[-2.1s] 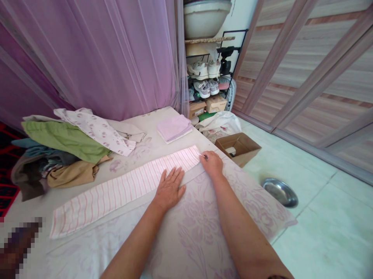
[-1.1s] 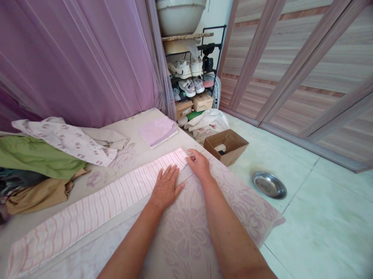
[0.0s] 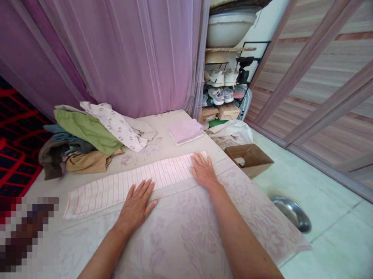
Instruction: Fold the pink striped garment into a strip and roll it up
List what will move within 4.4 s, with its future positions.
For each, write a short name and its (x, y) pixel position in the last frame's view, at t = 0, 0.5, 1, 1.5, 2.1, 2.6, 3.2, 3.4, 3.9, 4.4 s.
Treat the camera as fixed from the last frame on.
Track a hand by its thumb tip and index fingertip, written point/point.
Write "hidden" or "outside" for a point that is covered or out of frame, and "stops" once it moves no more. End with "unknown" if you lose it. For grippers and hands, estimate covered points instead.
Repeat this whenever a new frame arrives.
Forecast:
pink striped garment: (137, 180) (140, 182) (143, 182) (150, 178) (149, 178) (151, 179) (145, 179) stops
left hand: (155, 201)/(155, 184) (127, 208)/(126, 192) (105, 213)/(106, 199) (76, 213)/(75, 201) (78, 212)/(83, 204) (80, 213)/(84, 204) (82, 213)/(84, 203) (82, 213)/(84, 203) (81, 213)/(84, 204) (107, 210)/(112, 206)
right hand: (192, 167)/(191, 157) (177, 172)/(177, 161) (163, 181)/(162, 171) (125, 181)/(124, 174) (125, 177)/(126, 176) (130, 178)/(126, 176) (148, 194)/(145, 195) stops

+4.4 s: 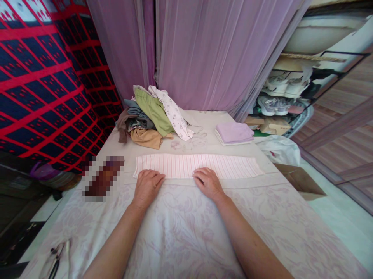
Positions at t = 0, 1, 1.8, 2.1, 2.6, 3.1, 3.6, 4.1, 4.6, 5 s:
pink striped garment: (196, 164) (199, 164) (197, 165) (196, 165) (196, 165) (197, 165) (199, 166) (201, 167) stops
left hand: (163, 179)/(165, 177) (164, 179)/(165, 179) (187, 191)/(187, 176) (188, 191)/(189, 177) (189, 189)/(191, 177) (193, 189)/(194, 176) (188, 189)/(185, 173) (166, 189)/(161, 174) (159, 187)/(156, 173) (160, 188)/(155, 173)
right hand: (195, 177)/(192, 178) (196, 178)/(193, 179) (200, 180)/(194, 178) (205, 181)/(199, 177) (206, 181)/(200, 179) (208, 183)/(201, 179) (217, 178)/(210, 171) (208, 182)/(202, 178) (182, 184)/(175, 181) (170, 180)/(164, 178)

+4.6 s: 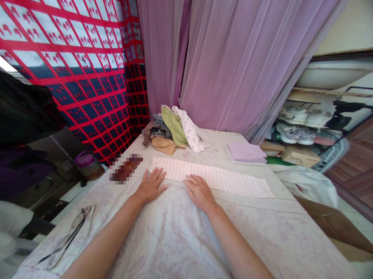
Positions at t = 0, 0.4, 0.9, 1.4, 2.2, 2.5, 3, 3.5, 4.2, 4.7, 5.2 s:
left hand: (167, 185)/(166, 174) (167, 186)/(166, 174) (157, 178)/(159, 170) (156, 178)/(161, 175) (152, 174)/(154, 168) (151, 172)/(154, 171) (156, 178)/(162, 174) (168, 188)/(173, 179) (171, 189)/(175, 180) stops
right hand: (187, 186)/(181, 182) (177, 182)/(172, 179) (173, 179)/(170, 180) (174, 179)/(172, 180) (174, 179)/(171, 181) (175, 179)/(171, 181) (175, 180)/(172, 181) (182, 175)/(179, 177) (185, 177)/(183, 179) (181, 178)/(181, 180) (179, 178)/(177, 174)

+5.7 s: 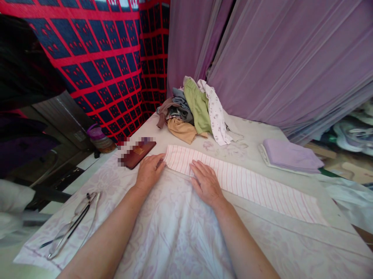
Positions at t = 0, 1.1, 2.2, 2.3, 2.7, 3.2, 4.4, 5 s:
left hand: (163, 162)/(165, 155) (166, 163)/(169, 161) (166, 162)/(170, 160) (166, 162)/(170, 160) (166, 162)/(170, 160) (166, 166)/(174, 163) (177, 179)/(184, 171) (179, 179)/(185, 170)
right hand: (192, 178)/(189, 165) (187, 157)/(183, 156) (179, 163)/(176, 155) (179, 168)/(177, 161) (184, 170)/(181, 170) (182, 171)/(179, 172) (191, 173)/(186, 166) (185, 159)/(179, 154)

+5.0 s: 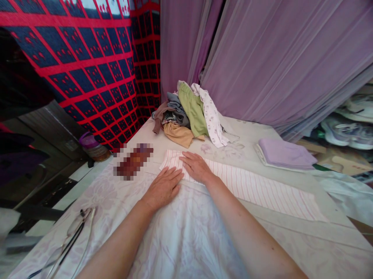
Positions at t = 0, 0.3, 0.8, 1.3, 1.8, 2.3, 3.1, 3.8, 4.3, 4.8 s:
pink striped garment: (236, 182) (233, 181) (234, 182) (234, 180) (232, 180) (234, 180) (239, 181) (232, 179) (228, 177) (225, 177)
left hand: (179, 186)/(185, 176) (178, 186)/(185, 177) (176, 183)/(181, 172) (173, 181)/(176, 167) (170, 178)/(173, 167) (170, 177)/(173, 167) (194, 185)/(195, 172) (224, 204)/(222, 184) (222, 198)/(217, 179) (220, 174)/(216, 161)
right hand: (184, 164)/(178, 159) (183, 163)/(178, 156) (183, 168)/(180, 159) (178, 168)/(179, 158) (178, 168)/(182, 157) (201, 169)/(204, 158) (213, 176)/(213, 164) (243, 184)/(242, 172) (257, 187)/(257, 176) (264, 186)/(264, 177)

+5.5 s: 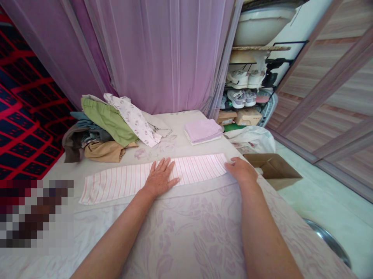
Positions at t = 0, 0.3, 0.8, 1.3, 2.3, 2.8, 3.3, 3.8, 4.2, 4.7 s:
pink striped garment: (154, 174) (152, 175) (149, 176) (142, 178) (144, 177) (143, 177) stops
left hand: (179, 179)/(174, 163) (179, 179)/(174, 163) (179, 179)/(174, 163) (169, 193)/(171, 182) (147, 199)/(152, 187) (146, 189)/(151, 185) (166, 178)/(167, 170) (165, 183)/(167, 177) (164, 180)/(164, 182) (160, 183)/(161, 183)
right hand: (227, 164)/(230, 161) (225, 165)/(229, 170) (216, 154)/(218, 156) (187, 160)/(189, 160) (170, 181)/(166, 178) (194, 167)/(193, 166) (198, 180)/(194, 164) (201, 181)/(197, 179) stops

